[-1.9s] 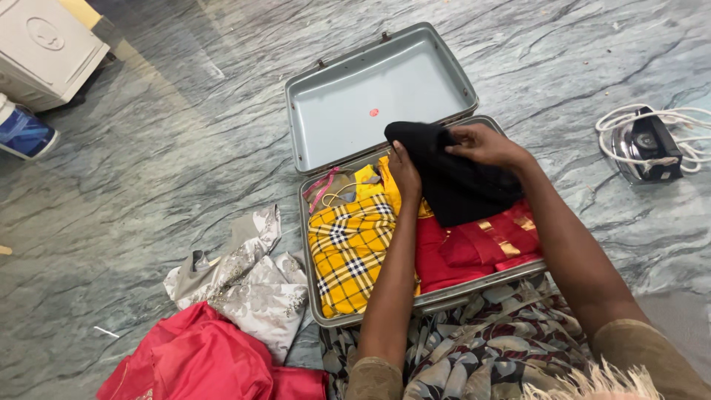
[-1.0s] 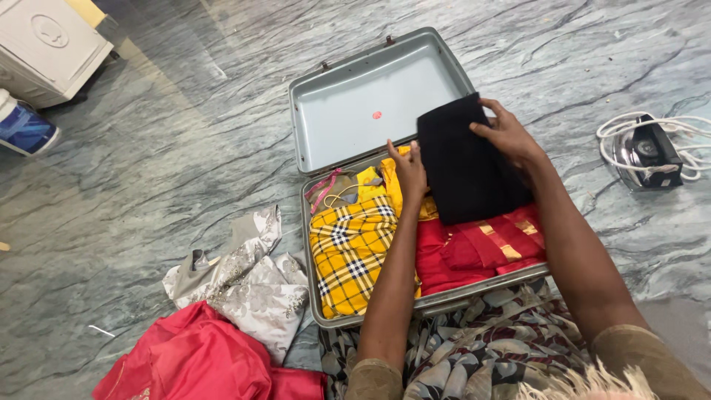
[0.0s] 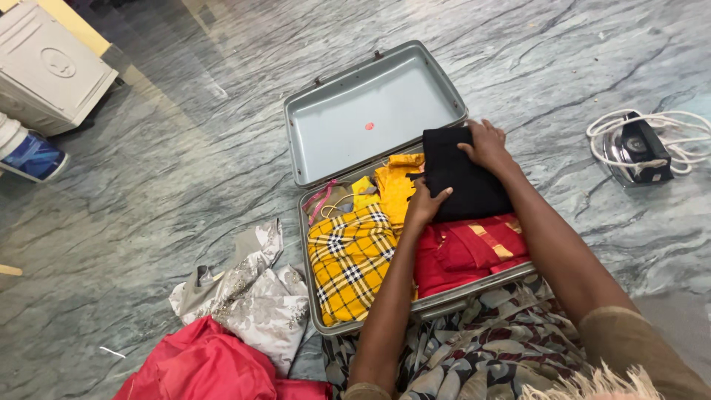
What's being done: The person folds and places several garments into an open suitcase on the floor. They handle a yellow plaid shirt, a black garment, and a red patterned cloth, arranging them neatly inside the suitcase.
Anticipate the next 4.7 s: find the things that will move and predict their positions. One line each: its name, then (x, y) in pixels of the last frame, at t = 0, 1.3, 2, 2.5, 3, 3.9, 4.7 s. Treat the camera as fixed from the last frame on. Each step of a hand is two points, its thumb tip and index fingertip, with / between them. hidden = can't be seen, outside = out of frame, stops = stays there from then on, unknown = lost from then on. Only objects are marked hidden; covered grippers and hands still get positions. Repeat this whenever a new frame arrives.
black folded garment: (464, 176) (460, 187) (451, 184) (465, 189) (452, 177) (472, 183) (456, 184)
left hand: (450, 189)/(424, 181) (443, 185)/(424, 181) (441, 183)/(411, 175) (476, 215)/(449, 187) (474, 208)/(458, 184) (469, 215)/(469, 202) (460, 203)/(452, 189)
right hand: (456, 143)/(465, 117) (445, 140)/(445, 122) (449, 141)/(447, 123) (430, 175)/(431, 153) (461, 149)/(467, 134) (425, 180)/(422, 168) (518, 226)/(522, 213)

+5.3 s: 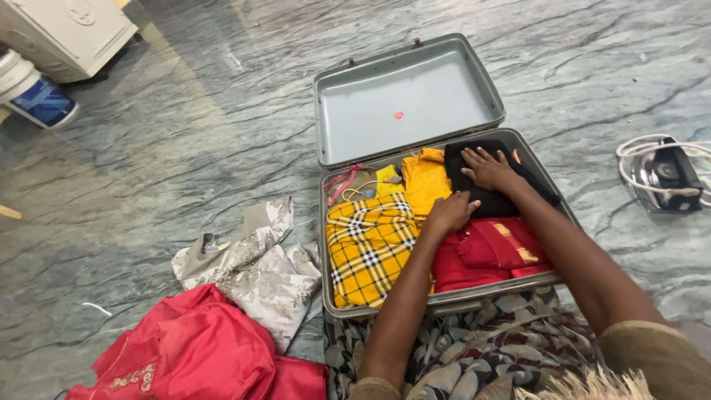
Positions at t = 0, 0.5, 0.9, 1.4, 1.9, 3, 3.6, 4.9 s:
left hand: (478, 201)/(466, 198) (465, 202)/(459, 205) (458, 197)/(453, 199) (426, 190)/(418, 180) (457, 191)/(442, 178) (380, 189)/(363, 181) (395, 187)/(377, 171) (397, 180)/(373, 165)
right hand: (461, 171)/(461, 149) (436, 171)/(432, 162) (432, 157)/(429, 148) (435, 153)/(430, 137) (425, 162)/(420, 146) (412, 196)/(404, 176) (404, 189)/(404, 180) (410, 180)/(409, 164)

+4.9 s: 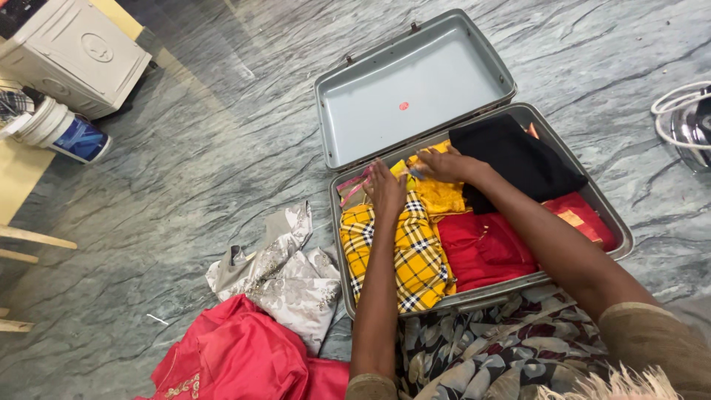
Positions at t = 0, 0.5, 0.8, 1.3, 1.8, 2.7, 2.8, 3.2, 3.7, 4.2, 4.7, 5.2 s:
left hand: (405, 174)/(380, 161) (403, 191)/(392, 176) (408, 188)/(394, 175) (408, 188)/(395, 175) (408, 189)/(395, 174) (409, 189)/(397, 175) (409, 189)/(397, 175) (407, 189)/(395, 175) (409, 189)/(396, 174) (402, 205)/(388, 188) (406, 243)/(389, 223) (409, 261)/(391, 239)
right hand: (419, 173)/(416, 155) (424, 169)/(425, 150) (424, 181)/(430, 159) (422, 179)/(426, 156) (422, 176)/(427, 155) (425, 181)/(427, 158) (425, 181)/(428, 159) (424, 181)/(426, 158) (422, 185)/(425, 161) (409, 218)/(406, 191) (416, 252)/(414, 220) (510, 212)/(500, 175)

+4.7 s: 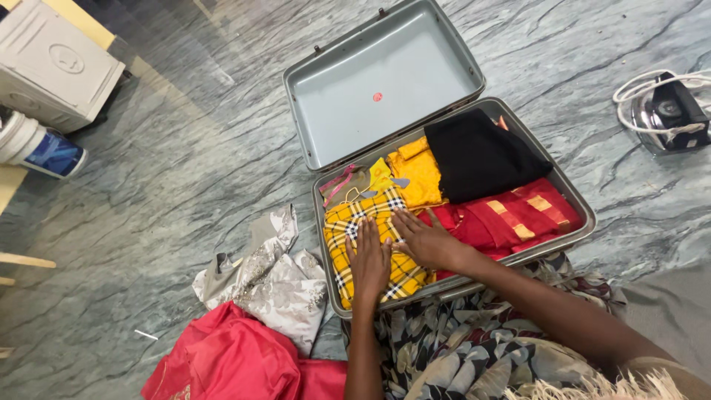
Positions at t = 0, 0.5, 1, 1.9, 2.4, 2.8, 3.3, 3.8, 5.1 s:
black folded garment: (483, 156) (483, 156) (481, 159) (661, 317) (690, 251) (625, 209) (617, 221) stops
left hand: (388, 240)/(370, 221) (391, 258)/(372, 237) (390, 259)/(372, 239) (383, 260)/(380, 246) (380, 261)/(377, 246) (383, 258)/(379, 244) (385, 258)/(382, 244) (414, 257)/(411, 237) (465, 258)/(469, 243)
right hand: (397, 248)/(395, 217) (486, 204)/(475, 168) (480, 188)/(458, 166) (708, 216)/(680, 180) outside/(700, 214) (639, 248)/(618, 233) (560, 204)/(553, 186) (470, 251)/(463, 207) (487, 255)/(488, 212)

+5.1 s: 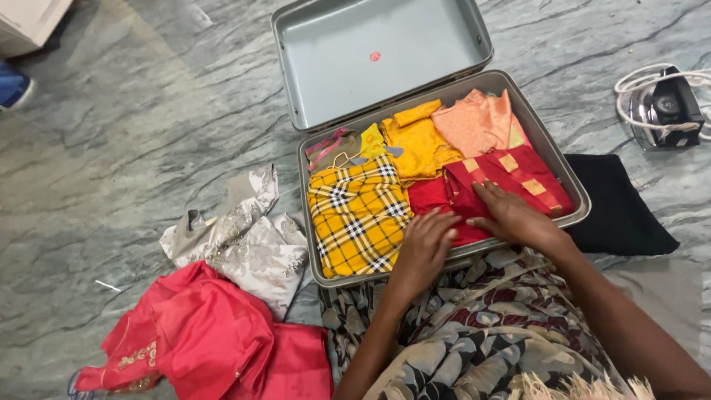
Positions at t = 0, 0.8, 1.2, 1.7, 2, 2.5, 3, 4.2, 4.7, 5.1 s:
red cloth with gold squares: (508, 189) (508, 189) (510, 177) (537, 158) (655, 181) (629, 189) (629, 196) stops
peach folded garment: (478, 123) (478, 123) (478, 123) (478, 123) (478, 123) (478, 123) (478, 123) (483, 115) (482, 114) (496, 91)
left hand: (457, 228)/(461, 213) outside (480, 228)/(480, 197) (443, 235)/(442, 223) stops
right hand: (472, 227)/(477, 184) (463, 229)/(475, 185) (474, 222)/(469, 185) (547, 169)/(542, 150) (684, 185)/(682, 179) (594, 235)/(592, 198) (610, 151)/(617, 137) (468, 134)/(465, 110) (479, 134)/(476, 118) (503, 102)/(497, 89)

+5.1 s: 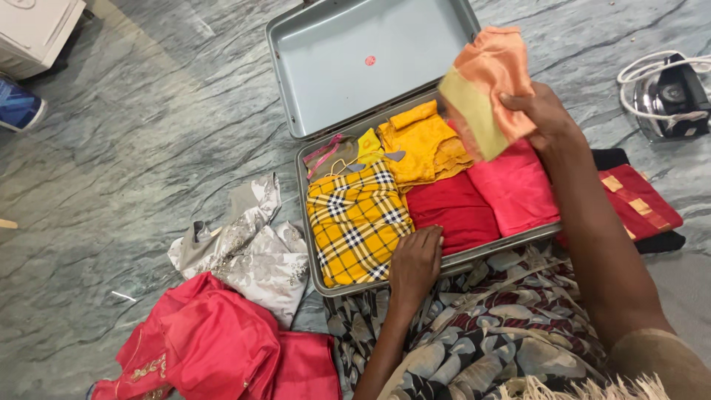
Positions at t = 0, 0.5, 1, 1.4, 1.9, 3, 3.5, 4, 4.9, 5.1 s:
peach folded garment: (489, 91) (624, 115) (618, 199) stops
yellow plaid shirt: (358, 223) (358, 223) (358, 223) (358, 223) (358, 223) (358, 219) (357, 223) (361, 246) (454, 256) (467, 266)
left hand: (440, 241)/(438, 227) (437, 241)/(437, 228) (438, 241)/(436, 227) (438, 242)/(436, 227) (393, 244)/(393, 226) (324, 240)/(304, 232) (312, 243)/(307, 230) (290, 268)/(313, 246) (410, 275)/(408, 254) (431, 277)/(429, 258)
right hand: (501, 99)/(495, 85) (636, 131)/(623, 123) (561, 227)/(578, 195) (559, 223)/(574, 194) (599, 151)/(591, 144) (394, 209)/(400, 196) (379, 212)/(374, 208) (414, 229)/(395, 232) (531, 274)/(487, 256) (519, 282)/(489, 267)

